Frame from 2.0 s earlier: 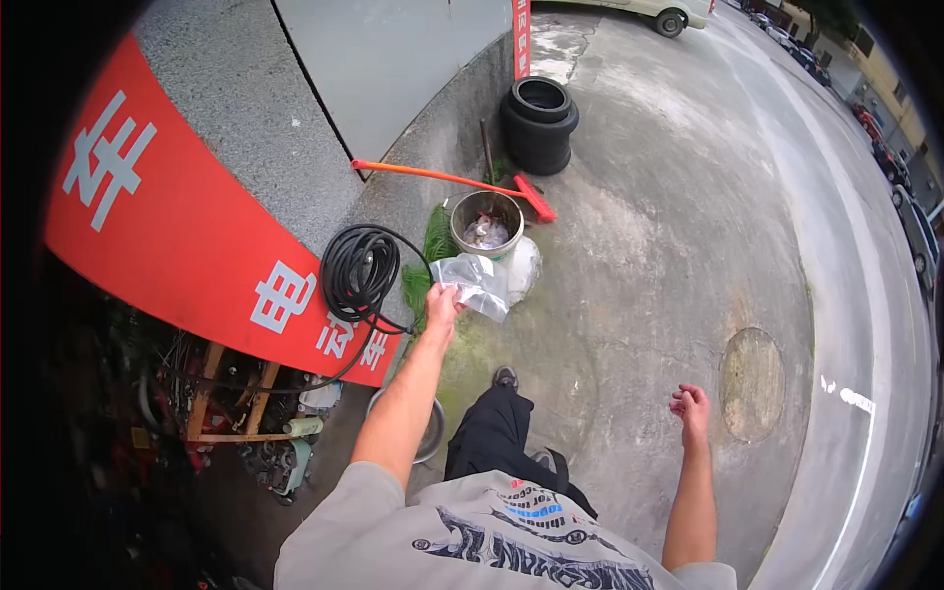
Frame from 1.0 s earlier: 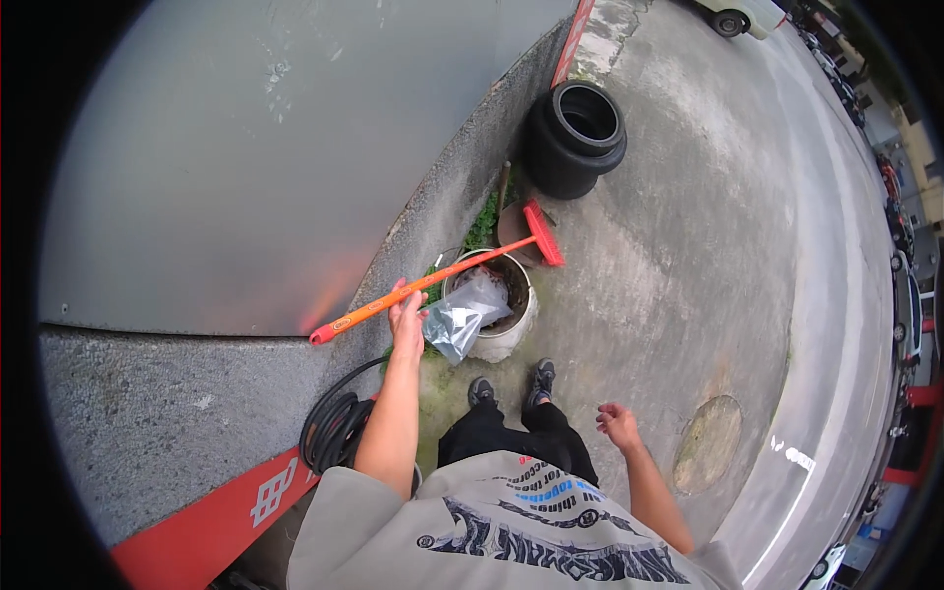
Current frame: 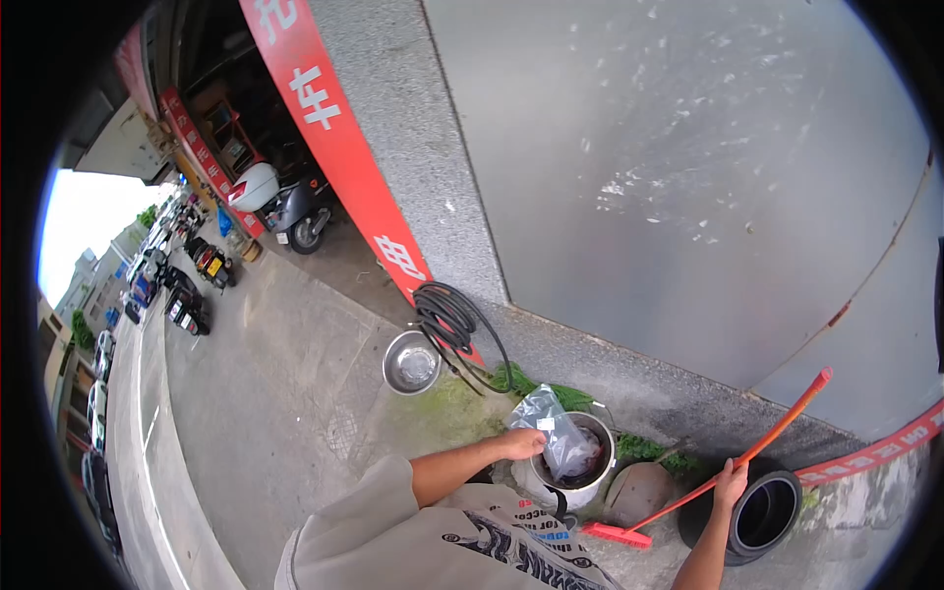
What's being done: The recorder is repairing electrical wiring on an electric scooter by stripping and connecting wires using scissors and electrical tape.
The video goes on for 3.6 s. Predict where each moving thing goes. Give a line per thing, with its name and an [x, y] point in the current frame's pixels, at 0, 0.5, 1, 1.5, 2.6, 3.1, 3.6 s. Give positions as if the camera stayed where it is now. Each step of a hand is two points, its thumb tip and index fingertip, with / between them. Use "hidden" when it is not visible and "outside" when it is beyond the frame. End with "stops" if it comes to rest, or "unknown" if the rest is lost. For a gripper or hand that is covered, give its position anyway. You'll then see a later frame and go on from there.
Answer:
clear plastic bag: [552, 428] [535, 417] [535, 417] hidden hidden hidden hidden
left hand: [540, 450]/[543, 443] [403, 508]/[407, 518] [329, 463]/[334, 466] [295, 462]/[299, 464] [217, 323]/[219, 324] [220, 294]/[220, 295] [224, 237]/[226, 237]
right hand: [726, 456]/[729, 457] [659, 396]/[664, 393] [416, 405]/[421, 409] [355, 355]/[354, 360] [255, 286]/[257, 288] [236, 252]/[238, 253] [272, 243]/[270, 245]

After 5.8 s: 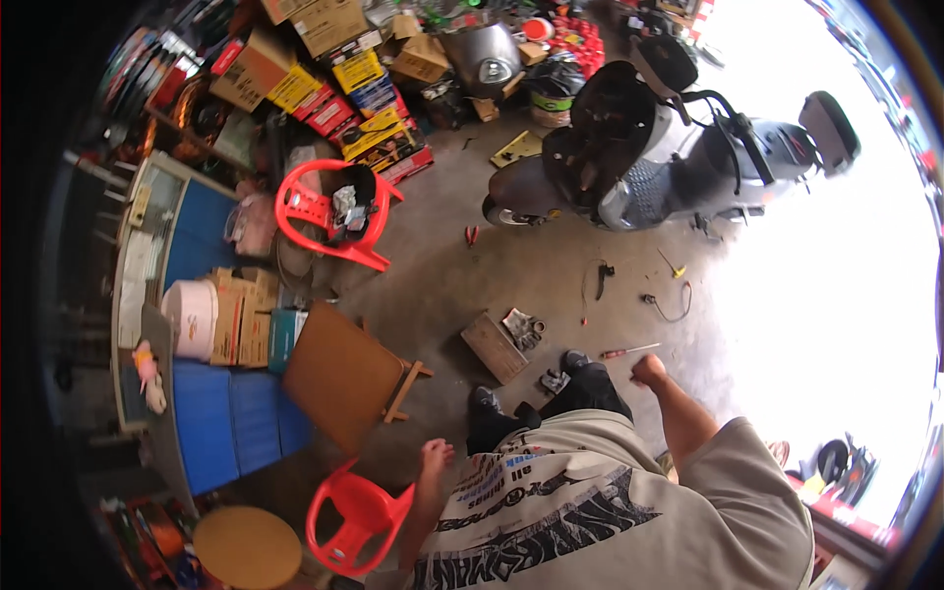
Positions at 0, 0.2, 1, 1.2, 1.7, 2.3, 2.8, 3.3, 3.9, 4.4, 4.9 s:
black brake lever with cable: [602, 277] [602, 277] [602, 277] [602, 277] [602, 277] [602, 277] [602, 277] [602, 277] [602, 277] [601, 267] [617, 297]
left hand: [439, 437]/[444, 437] [395, 408]/[400, 403] [458, 343]/[461, 338] [467, 303]/[472, 298] [496, 228]/[497, 230] [600, 194]/[610, 198] [618, 191]/[629, 181] [606, 235]/[608, 236] [581, 299]/[576, 302] [577, 289]/[575, 291] [579, 306]/[577, 308]
right hand: [628, 382]/[626, 381] [615, 436]/[613, 442] [615, 393]/[613, 401] [635, 362]/[629, 364] [589, 388]/[584, 387] [515, 374]/[510, 377] [552, 400]/[547, 399] [624, 354]/[620, 354] [591, 394]/[589, 392] [542, 422]/[542, 420] [538, 462]/[535, 465]

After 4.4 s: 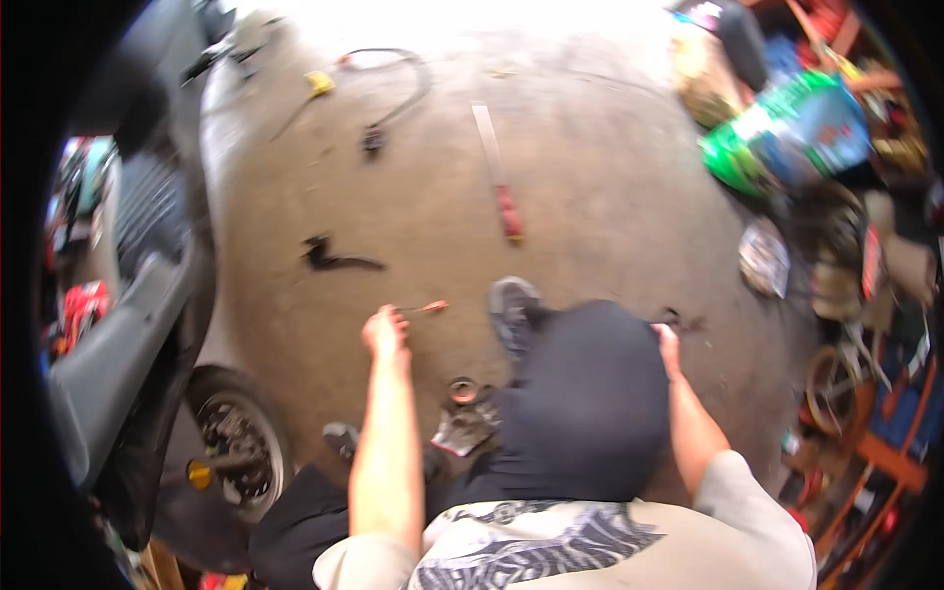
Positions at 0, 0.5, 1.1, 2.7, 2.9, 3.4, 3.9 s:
black-handled scissors: [679, 320] [679, 320] hidden [414, 344] [406, 346] [408, 348] [412, 350]
thin wire with orange connector: [425, 308] [453, 328] [410, 378] [393, 396] stops
black brake lever with cable: [335, 258] [393, 216] [342, 253] [345, 249] stops
left hand: [389, 305]/[393, 309] [423, 304]/[428, 305] [383, 341]/[392, 343] [384, 355]/[387, 353] stops
right hand: [649, 329]/[645, 328] [700, 314]/[699, 314] [701, 265]/[699, 260] [445, 344]/[451, 332] [434, 347]/[442, 334] [438, 351]/[444, 340] [440, 354]/[446, 342]

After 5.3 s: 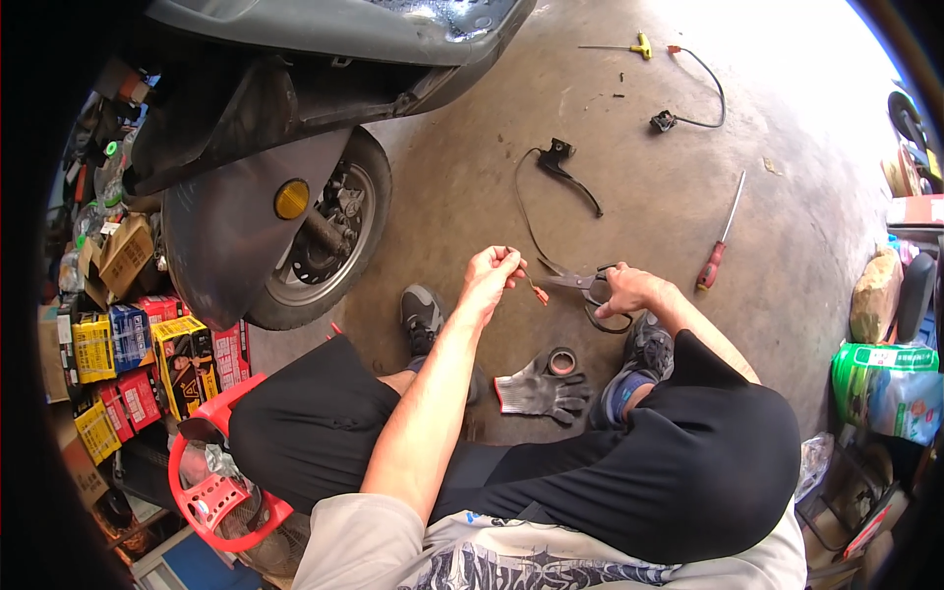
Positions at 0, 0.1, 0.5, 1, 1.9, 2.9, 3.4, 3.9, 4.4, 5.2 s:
thin wire with orange connector: [533, 286] [540, 286] [559, 270] [550, 388] [600, 270] [548, 272] [542, 260] [550, 266] stops
left hand: [518, 253]/[519, 257] [523, 251]/[524, 254] [547, 262]/[543, 259] [544, 398]/[525, 407] [556, 292]/[560, 270] [550, 278]/[549, 278] [544, 264]/[542, 263] [553, 275]/[553, 273] [554, 280]/[553, 279] [552, 272]/[549, 270]
right hand: [600, 314]/[616, 281] [601, 309]/[615, 277] [582, 286]/[584, 286] [579, 402]/[590, 384] [613, 286]/[607, 303] [621, 301]/[624, 287] [589, 314]/[602, 304] [584, 316]/[597, 299] [584, 318]/[596, 304] [580, 319]/[594, 311]

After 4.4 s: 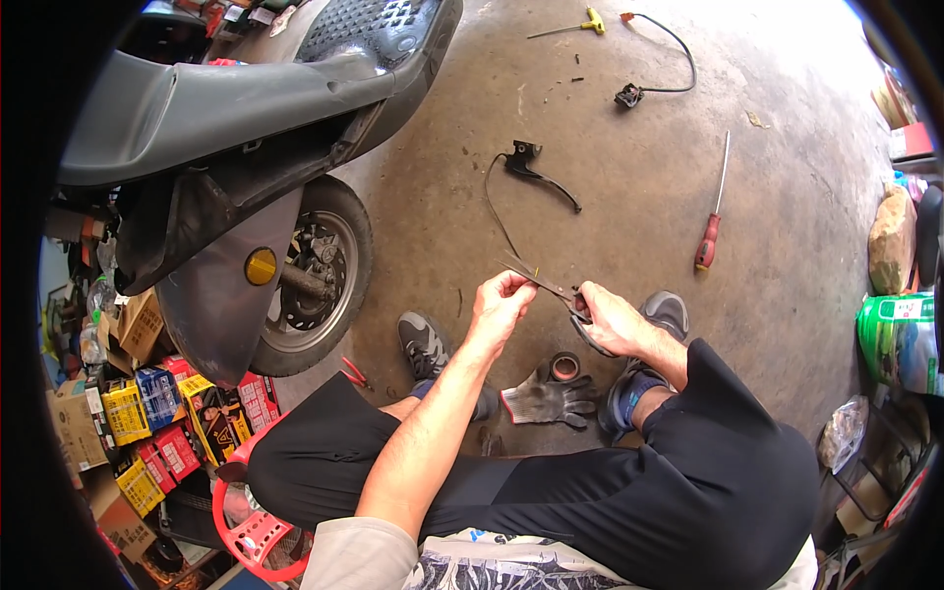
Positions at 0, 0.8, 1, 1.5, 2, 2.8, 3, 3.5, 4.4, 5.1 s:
right hand: [576, 321]/[587, 304] [572, 323]/[586, 312] [573, 323]/[586, 311] [575, 325]/[584, 306] [572, 330]/[575, 320] [575, 322]/[584, 304] [575, 321]/[585, 306] [577, 323]/[586, 307] [577, 324]/[578, 318] [580, 323]/[588, 304]

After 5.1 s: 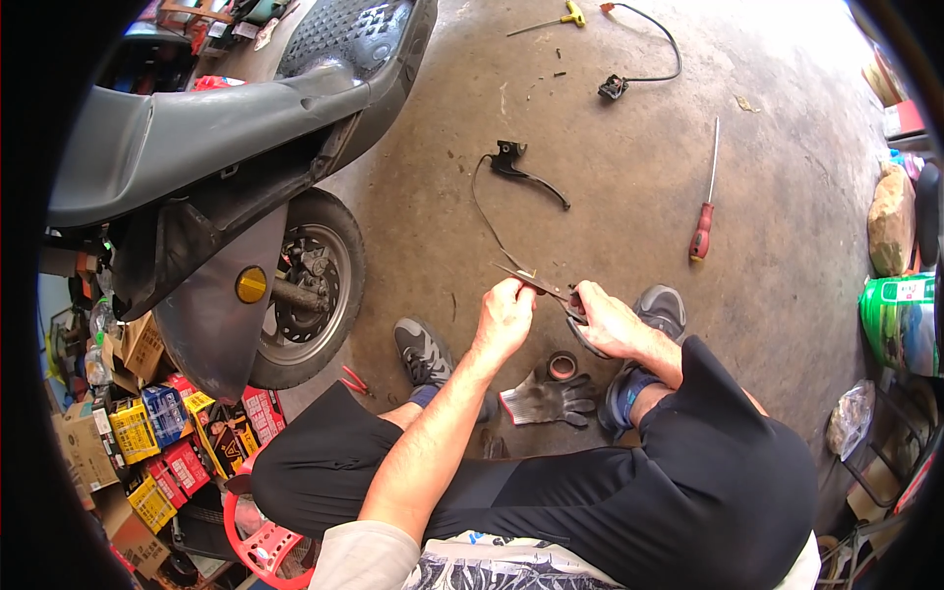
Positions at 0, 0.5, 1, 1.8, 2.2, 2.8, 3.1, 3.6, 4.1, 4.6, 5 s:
black-handled scissors: [565, 299] [566, 298] [564, 299] [571, 297] [572, 301] [568, 305] [571, 300] [614, 272] [612, 264] [607, 244] [558, 98]
thin wire with orange connector: [529, 280] [532, 279] [532, 278] [539, 282] [531, 280] [533, 284] [522, 325] [539, 280] [527, 308] [511, 343] [511, 343]
left hand: [529, 287]/[528, 300] [531, 284]/[530, 290] [529, 282]/[531, 288] [539, 283]/[541, 293] [530, 276]/[535, 286] [529, 279]/[533, 291] [536, 281]/[538, 293] [542, 286]/[535, 260] [530, 283]/[527, 256] unknown
right hand: [574, 322]/[582, 303] [570, 321]/[582, 306] [571, 322]/[581, 305] [570, 328]/[570, 320] [571, 330]/[577, 314] [568, 332]/[574, 318] [575, 334]/[570, 331] [604, 290]/[607, 277] [606, 289]/[606, 273] [607, 279]/[602, 260] [554, 177]/[550, 133]

